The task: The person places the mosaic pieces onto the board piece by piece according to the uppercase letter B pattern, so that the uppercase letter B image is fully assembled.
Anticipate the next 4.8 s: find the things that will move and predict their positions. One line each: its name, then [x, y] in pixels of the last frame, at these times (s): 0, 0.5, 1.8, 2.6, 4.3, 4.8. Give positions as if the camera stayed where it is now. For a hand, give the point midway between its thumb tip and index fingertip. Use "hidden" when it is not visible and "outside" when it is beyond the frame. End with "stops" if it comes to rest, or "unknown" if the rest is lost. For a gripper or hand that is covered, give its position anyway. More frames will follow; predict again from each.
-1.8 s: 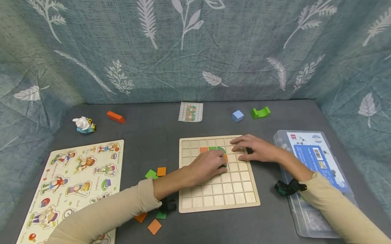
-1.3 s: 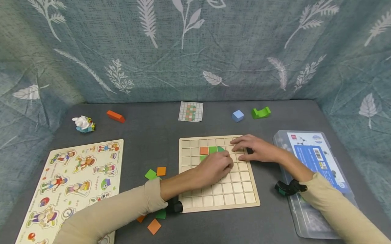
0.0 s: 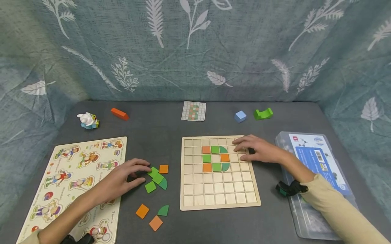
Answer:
green square tile: [153, 172] [153, 173] [194, 179] [208, 178] stops
left hand: [144, 174] [147, 172] [186, 179] [201, 180] [158, 166] [158, 168]

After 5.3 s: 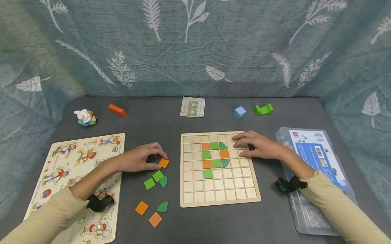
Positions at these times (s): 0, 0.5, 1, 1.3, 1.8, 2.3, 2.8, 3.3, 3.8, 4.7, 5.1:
orange square tile: [164, 163] [205, 172] [219, 174] stops
dark green quarter-circle tile: [163, 182] [163, 182] [163, 182] [163, 182] [163, 182] [163, 182] [163, 182] [163, 182] [164, 183] [223, 176] [228, 175]
left hand: [160, 163] [197, 172] [212, 175] [211, 175] [205, 177] [160, 171] [159, 178] [161, 181] [159, 181] [212, 174] [218, 174]

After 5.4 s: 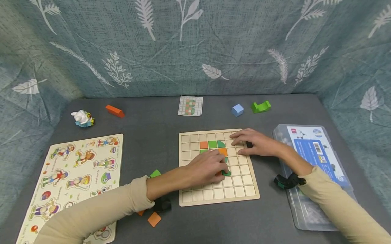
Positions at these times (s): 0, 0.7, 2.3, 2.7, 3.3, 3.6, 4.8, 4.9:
orange square tile: [141, 213] hidden [140, 209] [140, 207] [141, 207] [141, 208] [209, 182] [210, 182]
left hand: [217, 173] [215, 173] [136, 208] [134, 211] [133, 211] [134, 212] [202, 187] [202, 186]

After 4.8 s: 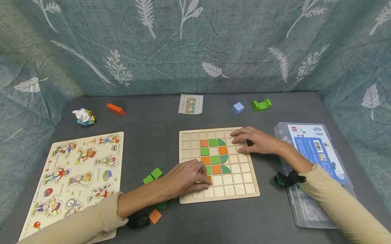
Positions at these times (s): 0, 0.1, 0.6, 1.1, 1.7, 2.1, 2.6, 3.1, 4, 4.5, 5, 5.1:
green square tile: [148, 180] [148, 180] [148, 180] [148, 180] [149, 181] [148, 183] [150, 186] [201, 193] [210, 191] stops
left hand: [202, 184] [202, 184] [200, 184] [156, 174] [144, 183] [144, 185] [148, 186] [191, 195] [198, 194] [195, 192] [149, 169] [150, 170]

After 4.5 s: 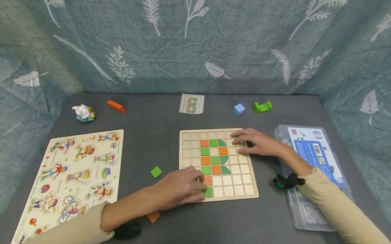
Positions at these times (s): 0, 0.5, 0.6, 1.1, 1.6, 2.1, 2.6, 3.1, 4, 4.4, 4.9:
green square tile: [156, 172] [156, 172] [156, 172] [156, 172] [168, 167] [227, 178] stops
orange square tile: [153, 216] [153, 216] [153, 216] [153, 216] [153, 216] [153, 216] [153, 216] [153, 216] [155, 215] [154, 216] [151, 200]
left hand: [196, 191] [149, 168] [150, 169] [152, 170] [164, 168] [220, 180] [221, 182] [221, 186] [151, 208] [149, 214] [145, 202]

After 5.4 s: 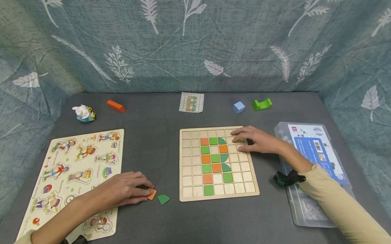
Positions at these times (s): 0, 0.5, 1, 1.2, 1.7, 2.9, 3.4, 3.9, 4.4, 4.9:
orange square tile: [152, 194] [189, 180] [222, 189] stops
dark green quarter-circle tile: [163, 199] [163, 199] [163, 199] [163, 199] [163, 199] [163, 199] [163, 199] [164, 198] [166, 195] [215, 183]
left hand: [146, 194] [184, 183] [213, 192] [214, 192] [211, 194] [159, 199] [159, 200] [158, 198] [162, 194] [206, 181]

